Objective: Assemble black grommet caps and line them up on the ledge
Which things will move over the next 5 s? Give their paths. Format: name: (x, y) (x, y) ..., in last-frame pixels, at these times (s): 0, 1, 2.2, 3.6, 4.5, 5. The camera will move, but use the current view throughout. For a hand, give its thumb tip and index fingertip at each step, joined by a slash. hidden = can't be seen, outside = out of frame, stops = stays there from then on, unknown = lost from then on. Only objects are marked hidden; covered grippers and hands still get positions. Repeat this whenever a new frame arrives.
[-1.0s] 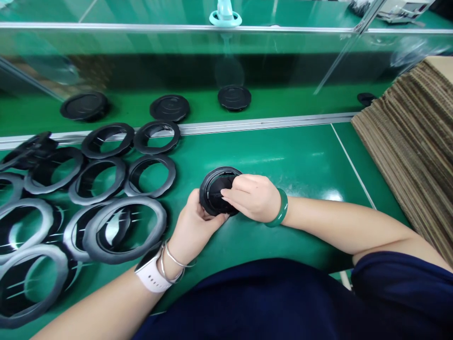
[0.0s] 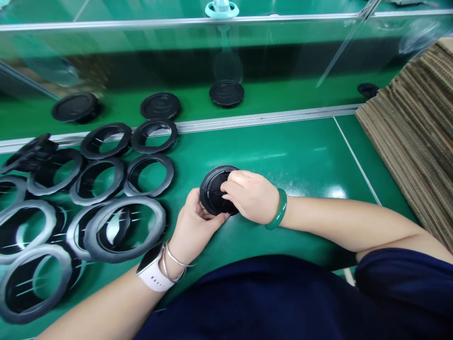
black round grommet cap: (220, 191) (218, 191) (215, 197) (267, 84) stops
black plastic grommet ring: (126, 228) (126, 228) (126, 228) (126, 228) (126, 228) (231, 201)
left hand: (230, 213)/(213, 195) (230, 212)/(210, 193) (218, 200)/(209, 192) (225, 213)/(220, 197) (161, 235)/(161, 231) (235, 224)/(229, 213)
right hand: (225, 192)/(225, 194) (222, 191)/(215, 185) (223, 199)/(224, 181) (283, 118)/(284, 105) (282, 113)/(283, 102) (318, 102)/(321, 90)

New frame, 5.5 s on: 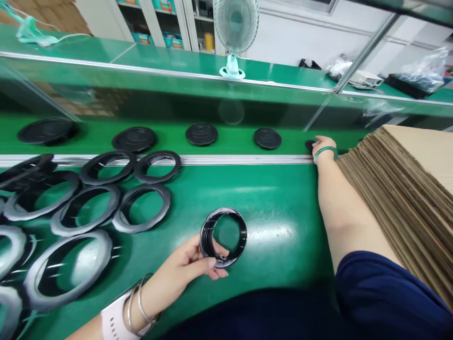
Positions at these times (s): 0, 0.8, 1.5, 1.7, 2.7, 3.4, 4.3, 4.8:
black plastic grommet ring: (224, 238) (210, 230) (210, 227) (210, 228) (212, 229) (212, 230) (209, 233) (208, 234)
black grommet lid insert: (310, 158) (237, 210) (211, 231) (211, 232) (213, 231) (212, 233) (206, 236) (206, 236)
left hand: (220, 256)/(221, 250) (214, 254)/(207, 241) (215, 253)/(203, 226) (215, 253)/(203, 227) (216, 253)/(203, 231) stops

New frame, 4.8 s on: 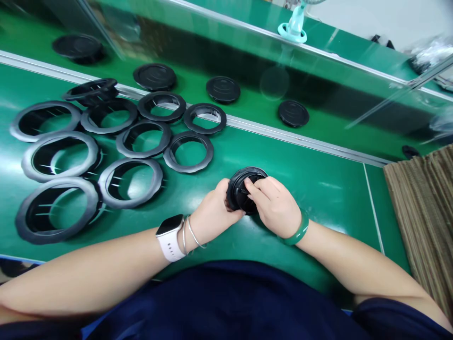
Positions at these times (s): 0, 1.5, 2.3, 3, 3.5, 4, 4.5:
black plastic grommet ring: (248, 191) (236, 192) stops
black grommet lid insert: (248, 192) (235, 192) stops
left hand: (245, 212)/(237, 192) (245, 201)/(238, 182) (244, 199)/(237, 186) (244, 199)/(235, 186) (244, 198)/(236, 186) (242, 195)/(235, 187) (243, 195)/(237, 188)
right hand: (254, 194)/(245, 182) (253, 180)/(257, 179) (251, 185)/(257, 180) (252, 182)/(259, 181) (252, 182)/(260, 182) (246, 196)/(254, 181) (246, 196)/(257, 181)

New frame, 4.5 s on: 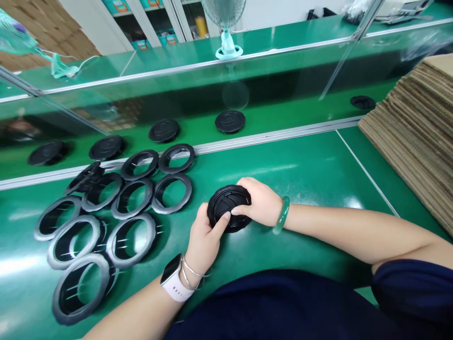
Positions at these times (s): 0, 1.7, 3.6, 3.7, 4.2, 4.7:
black plastic grommet ring: (229, 208) (263, 113) stops
black grommet lid insert: (229, 208) (265, 111) stops
black plastic grommet ring: (172, 193) (172, 193) (172, 193) (172, 193) (230, 216) (243, 216)
right hand: (233, 210)/(237, 193) (247, 149)/(247, 132) (257, 145)/(255, 136) (257, 145)/(255, 137) (259, 140)/(260, 133) (326, 105)/(331, 101)

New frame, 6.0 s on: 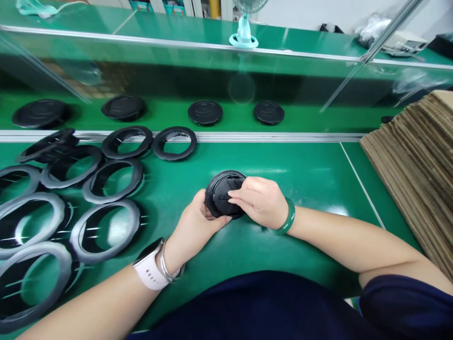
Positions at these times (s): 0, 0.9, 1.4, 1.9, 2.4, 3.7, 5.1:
black plastic grommet ring: (226, 195) (227, 194) (230, 194) (229, 194) (230, 194) (226, 197) (239, 171)
black grommet lid insert: (228, 195) (229, 195) (231, 195) (229, 195) (228, 194) (225, 198) (239, 169)
left hand: (232, 216)/(219, 194) (233, 216)/(220, 195) (233, 216)/(220, 199) (234, 217)/(219, 199) (233, 213)/(217, 192) (222, 200)/(215, 193) (209, 186)/(196, 163)
right hand: (233, 196)/(230, 196) (236, 198)/(231, 199) (236, 196)/(233, 199) (236, 197)/(224, 187) (235, 180)/(235, 178) (227, 201)/(233, 184) (250, 156)/(243, 160)

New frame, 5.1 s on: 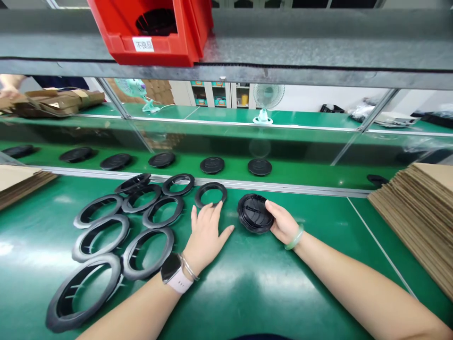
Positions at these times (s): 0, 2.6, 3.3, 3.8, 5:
black plastic grommet ring: (256, 213) (288, 169) stops
black grommet lid insert: (256, 212) (288, 168) stops
black plastic grommet ring: (211, 195) (254, 236) (240, 224) (242, 223) (243, 225)
black grommet lid insert: hidden (338, 175) (242, 224) (242, 225) (244, 227)
left hand: (230, 224)/(223, 203) (251, 259)/(249, 254) (244, 246)/(236, 226) (244, 244)/(235, 223) (245, 248)/(234, 228)
right hand: (265, 202)/(259, 204) (342, 168)/(343, 172) (245, 225)/(243, 226) (248, 228)/(241, 228) (245, 229)/(244, 230)

